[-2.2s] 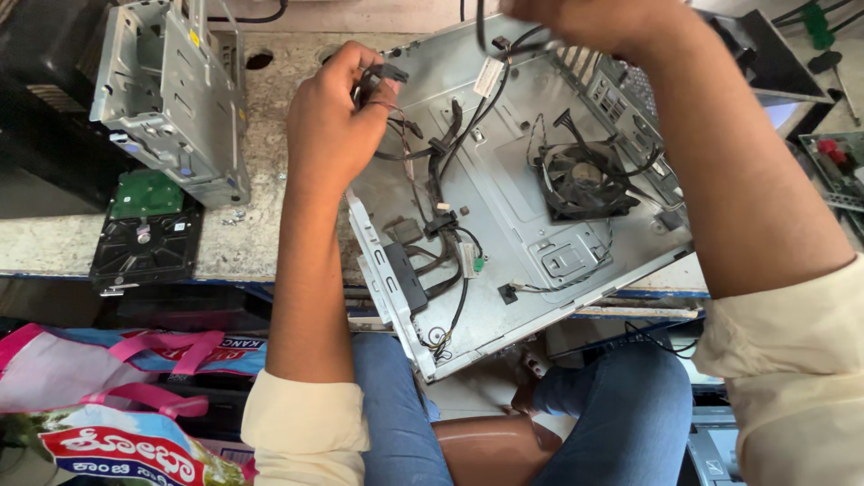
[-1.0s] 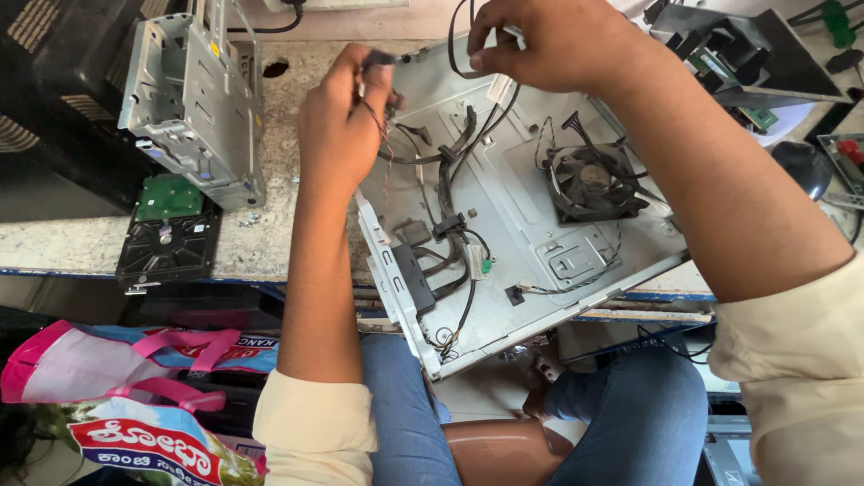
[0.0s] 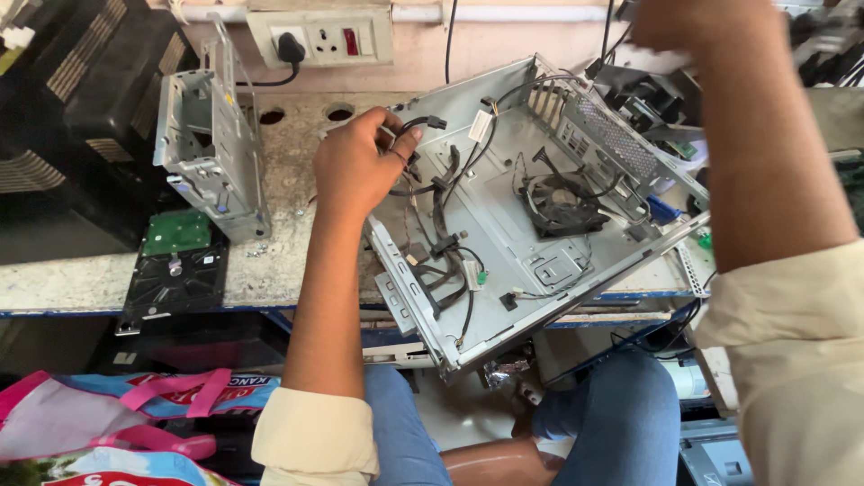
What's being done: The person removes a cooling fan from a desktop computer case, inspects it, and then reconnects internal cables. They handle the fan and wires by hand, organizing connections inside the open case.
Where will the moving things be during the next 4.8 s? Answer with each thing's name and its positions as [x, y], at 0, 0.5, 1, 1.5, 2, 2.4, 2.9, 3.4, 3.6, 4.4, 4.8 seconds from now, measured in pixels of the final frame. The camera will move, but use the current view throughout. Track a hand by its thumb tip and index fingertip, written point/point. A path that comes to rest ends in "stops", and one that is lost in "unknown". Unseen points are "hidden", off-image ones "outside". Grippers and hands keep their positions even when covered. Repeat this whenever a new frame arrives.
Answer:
black cooling fan: [560, 203] [560, 203] [544, 212] [571, 71] [563, 177] [555, 205] stops
flat black SATA cable: [593, 115] [715, 123] stops
black internal cables with connectors: [416, 127] [408, 126] [401, 125] [403, 127] [392, 119] [395, 116] [381, 131] [376, 144] [399, 151] [441, 201] [440, 232]
left hand: [420, 133]/[398, 135] [413, 128]/[395, 133] [407, 124]/[393, 131] [407, 129]/[394, 128] [394, 117]/[391, 126] [398, 116]/[396, 124] [371, 114]/[353, 99] [298, 96]/[313, 91] [325, 66]/[345, 74] [456, 177]/[414, 107] [493, 196]/[482, 189]
right hand: [640, 38]/[652, 28] [569, 220]/[534, 158] [578, 249]/[527, 176] [591, 93]/[587, 25] [529, 186]/[581, 171] [506, 182]/[516, 140] [413, 161]/[376, 119] [468, 172]/[484, 162] [431, 171]/[428, 164] [478, 34]/[482, 44] [480, 46]/[473, 37]

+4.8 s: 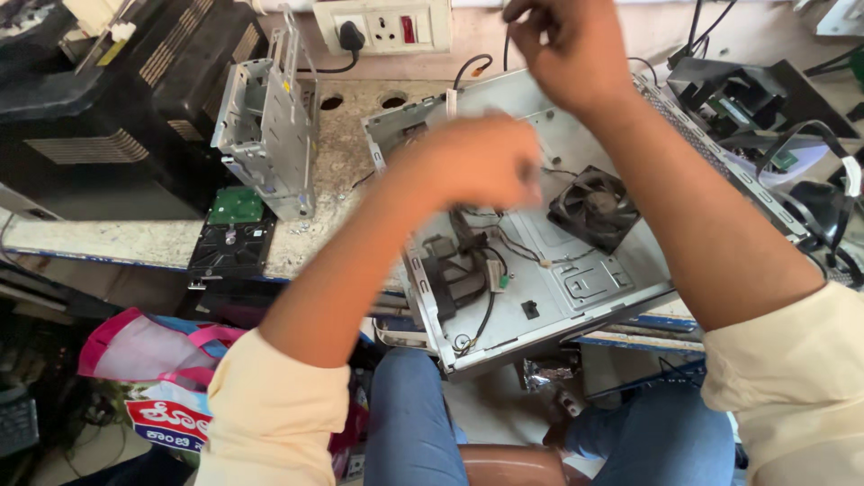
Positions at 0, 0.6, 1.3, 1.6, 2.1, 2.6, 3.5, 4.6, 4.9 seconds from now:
black internal cables with connectors: [462, 223] [463, 207] [463, 207] [463, 207] [463, 207] [463, 207] [453, 172] [440, 156] [443, 156]
small round case speaker: hidden hidden hidden hidden hidden hidden [422, 110] [391, 93] [405, 110]
left hand: [518, 192]/[509, 183] [388, 124]/[395, 93] [381, 127]/[383, 88] [381, 128]/[384, 91] [379, 127]/[381, 90] [375, 129]/[378, 94] [375, 128]/[381, 98] [391, 130]/[394, 113] [395, 129]/[396, 111]
right hand: [520, 35]/[513, 25] [428, 200]/[402, 162] [441, 153]/[423, 146] [428, 162]/[412, 156] [441, 168]/[445, 166] [436, 170]/[433, 170] [437, 122]/[431, 104] [397, 112]/[404, 89] [409, 122]/[409, 103]

